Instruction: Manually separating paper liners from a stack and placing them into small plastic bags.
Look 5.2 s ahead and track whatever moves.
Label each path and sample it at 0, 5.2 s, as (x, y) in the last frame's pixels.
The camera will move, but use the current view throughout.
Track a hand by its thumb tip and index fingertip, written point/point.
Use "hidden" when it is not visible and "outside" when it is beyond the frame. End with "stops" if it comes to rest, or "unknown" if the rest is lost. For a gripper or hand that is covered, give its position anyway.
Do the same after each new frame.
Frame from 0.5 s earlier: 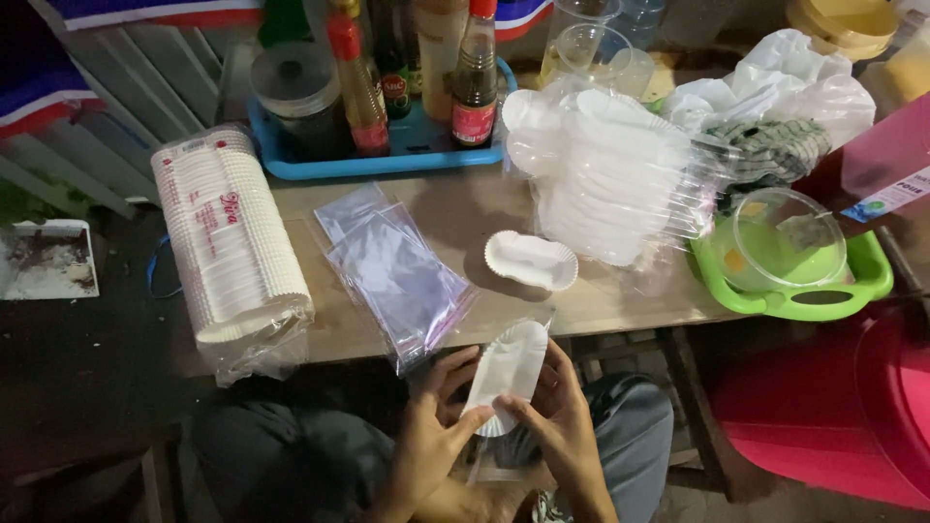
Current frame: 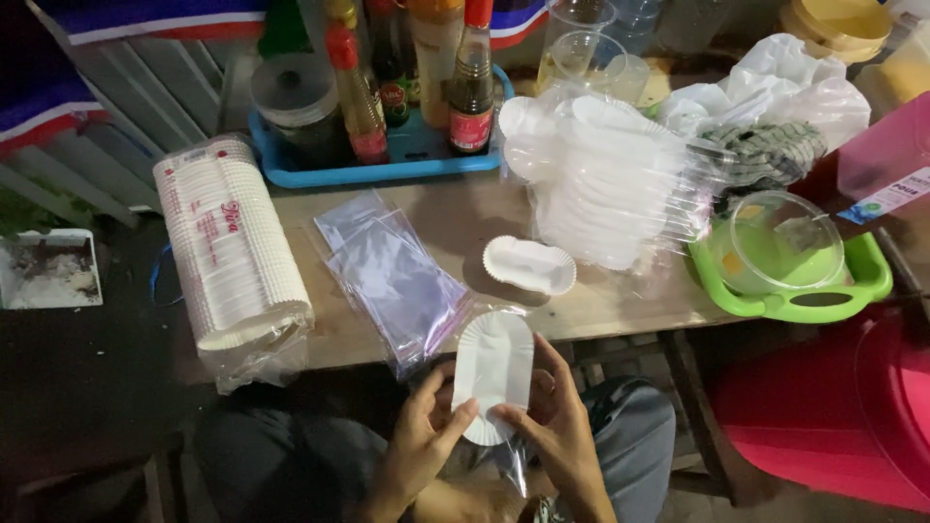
white paper liner in clear bag: (493, 375) (617, 114)
right hand: (497, 406)/(533, 336) (629, 238)/(663, 119)

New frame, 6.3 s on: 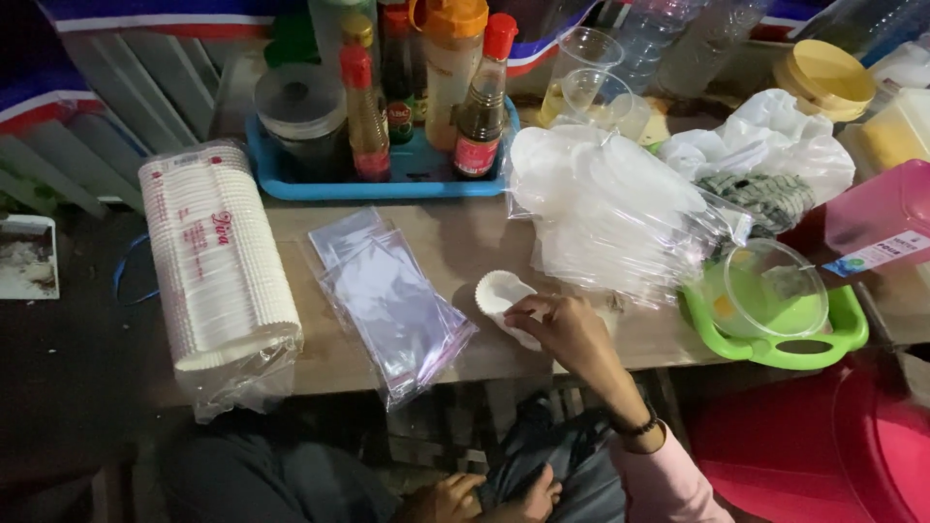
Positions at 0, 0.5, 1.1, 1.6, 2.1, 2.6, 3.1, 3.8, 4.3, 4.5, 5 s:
white fluted paper liner: hidden (507, 306) (514, 303) (530, 292) (546, 319) (600, 440) (548, 474) (521, 454) (520, 464) (522, 466) (493, 478)
small clear plastic bag: hidden hidden hidden hidden hidden (396, 302) (387, 320) (392, 328) stops
left hand: (479, 498)/(486, 480) (472, 491)/(486, 476) (471, 493)/(487, 479) (476, 501)/(490, 486) (480, 469)/(505, 446) (443, 405)/(447, 366) (401, 375)/(401, 377) (419, 386)/(404, 392) (399, 366)/(409, 358) (411, 378)/(422, 378) (393, 379)/(398, 382)
right hand: (508, 319)/(508, 318) (513, 319)/(514, 316) (518, 326)/(515, 317) (527, 315)/(533, 311) (545, 352)/(557, 360) (614, 451)/(593, 378) (570, 476)/(530, 439) (533, 457)/(514, 418) (515, 455)/(509, 423) (516, 458)/(509, 423) (490, 480)/(474, 441)

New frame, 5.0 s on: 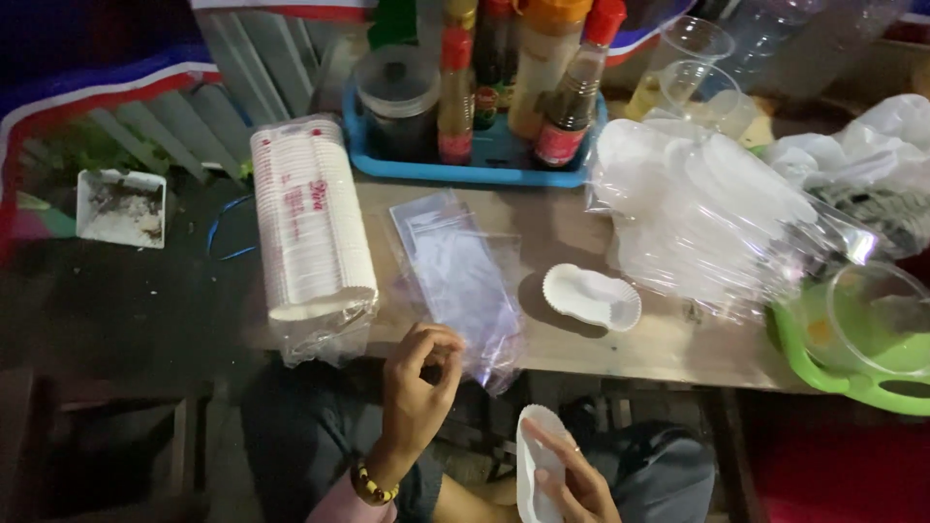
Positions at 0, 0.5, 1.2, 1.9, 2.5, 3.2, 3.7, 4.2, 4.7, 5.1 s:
white fluted paper liner: (541, 465) (495, 467) (493, 435) (528, 459) (523, 458) (490, 454) (499, 431) (504, 438) (574, 406) (588, 429)
small clear plastic bag: (462, 305) (443, 312) (440, 318) (440, 300) (450, 297) (451, 309) (464, 304) (476, 306) (552, 309) (570, 309)
left hand: (456, 350)/(461, 354) (451, 358)/(460, 350) (462, 411)/(481, 390) (452, 333)/(451, 321) (455, 341)/(462, 329) (458, 376)/(471, 374) (465, 399)/(492, 391) (477, 405)/(500, 399) (486, 411)/(490, 360) (493, 363)/(497, 315)
right hand: (538, 466)/(524, 426) (494, 472)/(476, 425) (493, 429)/(482, 382) (527, 461)/(507, 421) (521, 463)/(499, 421) (488, 451)/(459, 415) (497, 428)/(483, 382) (513, 419)/(499, 369) (581, 408)/(583, 360) (595, 423)/(600, 374)

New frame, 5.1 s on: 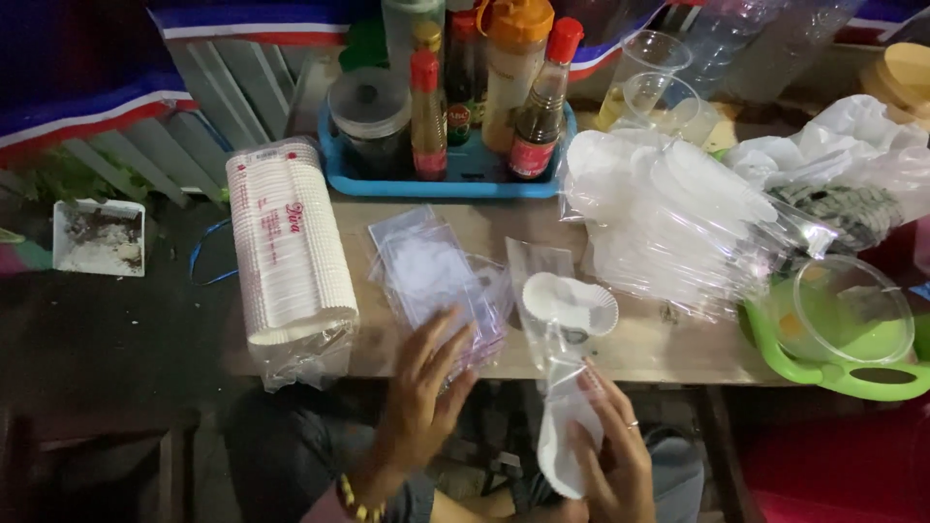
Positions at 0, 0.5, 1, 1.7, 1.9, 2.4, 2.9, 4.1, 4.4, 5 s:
white fluted paper liner: (568, 433) (495, 460) (500, 455) (489, 420) (488, 417) (481, 406) (474, 374) (495, 354) (466, 358) (512, 393)
small clear plastic bag: (546, 315) (463, 350) (482, 381) (473, 392) (477, 396) (475, 397) (485, 390) (502, 374) (479, 377) (513, 397)
left hand: (471, 373)/(474, 326) (487, 382)/(479, 328) (513, 415)/(494, 340) (490, 400)/(453, 330) (495, 405)/(462, 336) (487, 393)/(445, 332) (509, 415)/(493, 361) (499, 415)/(492, 361) (462, 374)/(455, 369) (508, 412)/(492, 364)
right hand: (575, 427)/(578, 377) (518, 447)/(501, 414) (506, 449)/(489, 405) (515, 472)/(515, 412) (519, 459)/(512, 405) (507, 461)/(523, 432) (510, 438)/(518, 416) (520, 443)/(516, 418) (568, 469)/(557, 460) (541, 410)/(566, 359)

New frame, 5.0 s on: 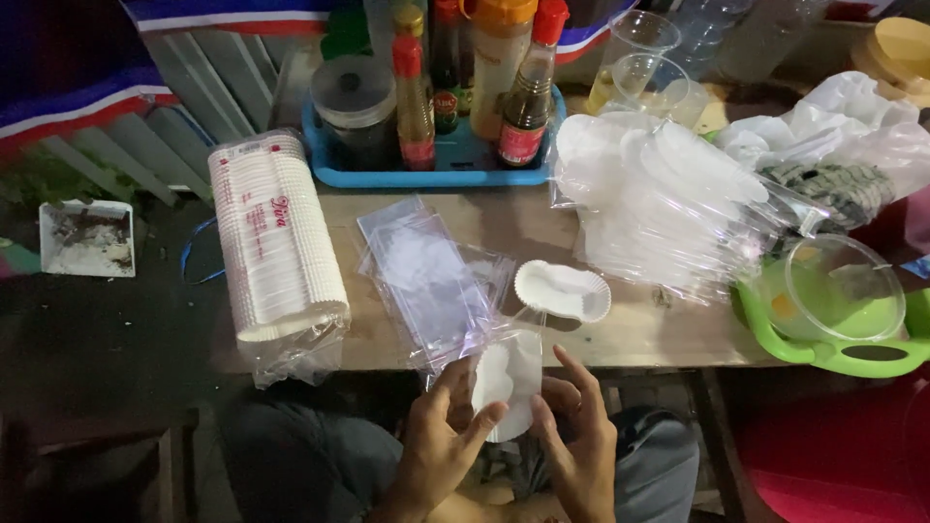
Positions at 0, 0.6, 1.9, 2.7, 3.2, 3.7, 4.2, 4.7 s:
white fluted paper liner: (504, 385) (505, 390) (497, 449) (512, 441) (494, 406) (514, 382) stops
small clear plastic bag: (506, 389) (505, 390) (499, 435) (512, 438) (494, 410) (513, 396) stops
left hand: (501, 404)/(484, 356) (507, 421)/(487, 351) (495, 387)/(494, 381) (490, 388)/(489, 370) (472, 380)/(471, 389) (507, 419)/(494, 383) (499, 409)/(478, 388) (493, 409)/(496, 384)
right hand: (535, 401)/(558, 349) (528, 402)/(546, 359) (526, 398)/(551, 346) (533, 400)/(564, 348) (531, 414)/(552, 348) (523, 407)/(565, 347) (515, 417)/(550, 344) (519, 419)/(553, 350)

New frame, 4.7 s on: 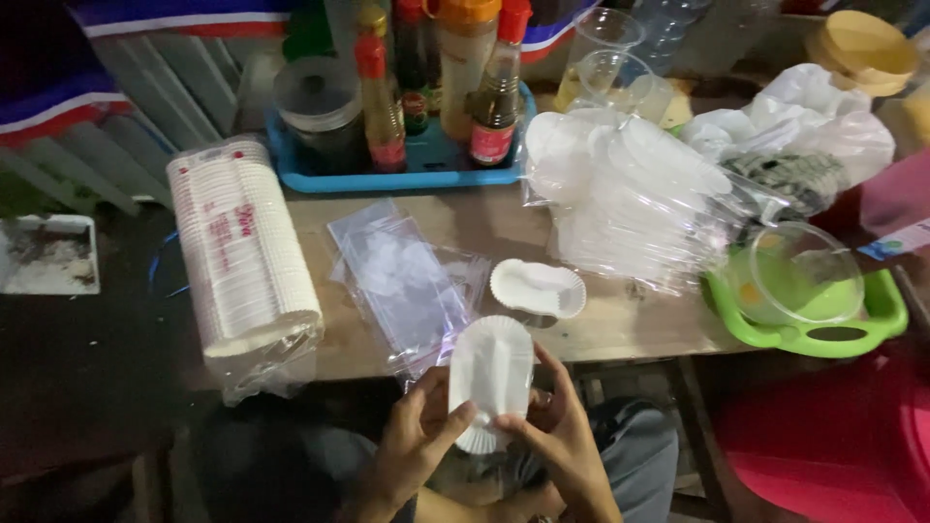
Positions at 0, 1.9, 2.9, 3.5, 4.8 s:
white fluted paper liner: (490, 382) (650, 164) (676, 155) stops
small clear plastic bag: (490, 395) (657, 171) (686, 159) stops
white fluted paper liner: hidden (536, 288) (533, 278) (533, 280) (558, 276)
right hand: (499, 415)/(531, 344) (686, 137)/(671, 121) (541, 301)/(531, 296) (546, 295)/(536, 294) (561, 301)/(566, 296)

